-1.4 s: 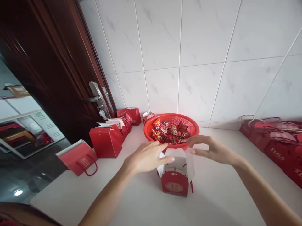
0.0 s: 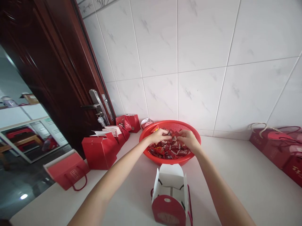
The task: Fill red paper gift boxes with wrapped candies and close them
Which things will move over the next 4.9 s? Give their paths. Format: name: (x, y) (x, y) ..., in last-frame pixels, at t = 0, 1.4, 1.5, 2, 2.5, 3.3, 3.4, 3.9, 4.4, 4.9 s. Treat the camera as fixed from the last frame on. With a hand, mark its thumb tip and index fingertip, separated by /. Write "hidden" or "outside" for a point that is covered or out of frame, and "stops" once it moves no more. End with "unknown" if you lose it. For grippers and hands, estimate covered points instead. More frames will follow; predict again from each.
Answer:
left hand: (174, 137)/(162, 137) (167, 155)/(170, 153) (166, 149)/(167, 148) (176, 137)/(174, 141) (168, 131)/(172, 128) (165, 135)/(163, 137) (165, 135)/(164, 138) (175, 140)/(174, 137) (174, 130)/(176, 129) (179, 129)/(184, 126)
right hand: (176, 138)/(177, 136) (184, 129)/(184, 128) (184, 129)/(185, 128) (184, 129)/(185, 129) (184, 129)/(185, 129) (183, 129)/(185, 128) (184, 128)/(185, 128) (186, 125)/(186, 126) (186, 128)/(186, 127) (184, 127)/(184, 127)

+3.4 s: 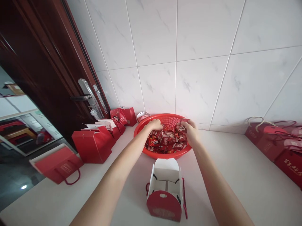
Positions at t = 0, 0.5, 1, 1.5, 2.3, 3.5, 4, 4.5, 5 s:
left hand: (161, 129)/(160, 132) (171, 134)/(170, 131) (170, 124)/(173, 123) (176, 123)/(180, 120) (175, 118)/(176, 120) (176, 121)/(176, 116) (174, 121)/(173, 121) (172, 123)/(171, 121) (165, 131)/(164, 125)
right hand: (181, 122)/(182, 122) (183, 119)/(183, 120) (183, 122)/(182, 121) (180, 121)/(181, 121) (186, 120)/(187, 121) (178, 118)/(179, 119) (177, 119)/(180, 119) (177, 119)/(179, 119) (177, 128)/(178, 124)

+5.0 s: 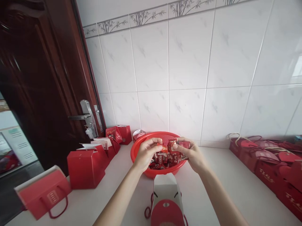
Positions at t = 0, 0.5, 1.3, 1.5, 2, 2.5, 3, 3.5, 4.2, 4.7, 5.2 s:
handful of red wrapped candies: (178, 146) (181, 155) (187, 157) (188, 158) (187, 160) (188, 160) (188, 161) (188, 161) (187, 162) (184, 170) (183, 163)
left hand: (163, 147)/(162, 142) (168, 158)/(169, 151) (167, 151)/(167, 153) (166, 150)/(167, 151) (168, 152)/(171, 159) (168, 153)/(171, 161) (170, 155)/(172, 161) (169, 155)/(156, 169) (170, 155)/(157, 168) (165, 157)/(163, 151) (168, 165)/(168, 151)
right hand: (173, 144)/(173, 141) (173, 160)/(172, 144) (181, 149)/(177, 148) (179, 152)/(176, 154) (177, 157)/(186, 169) (177, 157)/(185, 168) (175, 157)/(180, 167) (176, 158)/(178, 164) (174, 161)/(177, 164) (172, 176)/(176, 179) (171, 163)/(173, 164)

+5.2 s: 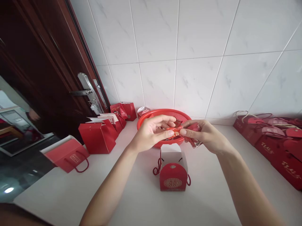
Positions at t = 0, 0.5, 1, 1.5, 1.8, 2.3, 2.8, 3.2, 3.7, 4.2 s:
handful of red wrapped candies: (192, 132) (194, 130) (198, 129) (192, 131) (188, 131) (187, 129) (192, 133) (175, 148) hidden hidden
left hand: (176, 133)/(175, 121) (177, 132)/(179, 128) (172, 130)/(175, 135) unknown
right hand: (179, 132)/(180, 134) (180, 132)/(185, 131) (184, 128)/(187, 129) (182, 128)/(179, 126) (179, 122)/(176, 122) (180, 119)/(175, 123) (184, 117)/(184, 126) (171, 146)/(166, 141) (177, 127)/(175, 129) (176, 135)/(180, 136)

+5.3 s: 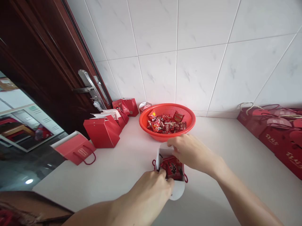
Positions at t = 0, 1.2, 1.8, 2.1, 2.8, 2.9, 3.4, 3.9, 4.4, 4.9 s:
small red gift box with cord handles: (172, 171) (184, 170) (184, 167) (185, 168) (186, 170) (187, 170) (185, 169) (186, 164) (187, 161) (188, 162)
left hand: (154, 189)/(165, 191) (172, 184)/(174, 189) (181, 181)/(180, 182) (185, 170)/(185, 167) (187, 172)/(186, 161) (191, 173)/(187, 165) (180, 161)/(177, 150) (184, 151)/(181, 151) (181, 142)/(183, 144) (172, 153)/(173, 142)
right hand: (180, 150)/(177, 156) (188, 154)/(183, 158) (192, 145)/(185, 146) (194, 151)/(191, 155) (190, 157)/(188, 144) (190, 156)/(188, 145) (193, 154)/(186, 153) (193, 144)/(193, 143) (186, 148)/(203, 154) (185, 150)/(201, 153)

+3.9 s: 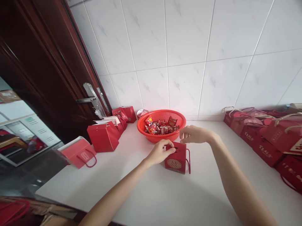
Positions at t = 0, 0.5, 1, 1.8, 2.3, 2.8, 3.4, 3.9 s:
small red gift box with cord handles: (176, 158) (178, 156) (178, 156) (178, 157) (178, 158) (179, 164) (189, 160) (190, 159)
left hand: (175, 149)/(173, 149) (172, 141)/(175, 143) (165, 151)/(167, 142) (164, 152)/(164, 145) (159, 138)/(163, 135) (170, 148)/(177, 135) (187, 149)/(187, 128) (187, 151)/(185, 147)
right hand: (182, 142)/(182, 141) (178, 147)/(192, 151) (177, 148)/(190, 150) (178, 149)/(190, 150) (179, 149)/(190, 151) (178, 141)/(184, 145) (185, 139)/(189, 141) (185, 140)/(188, 141)

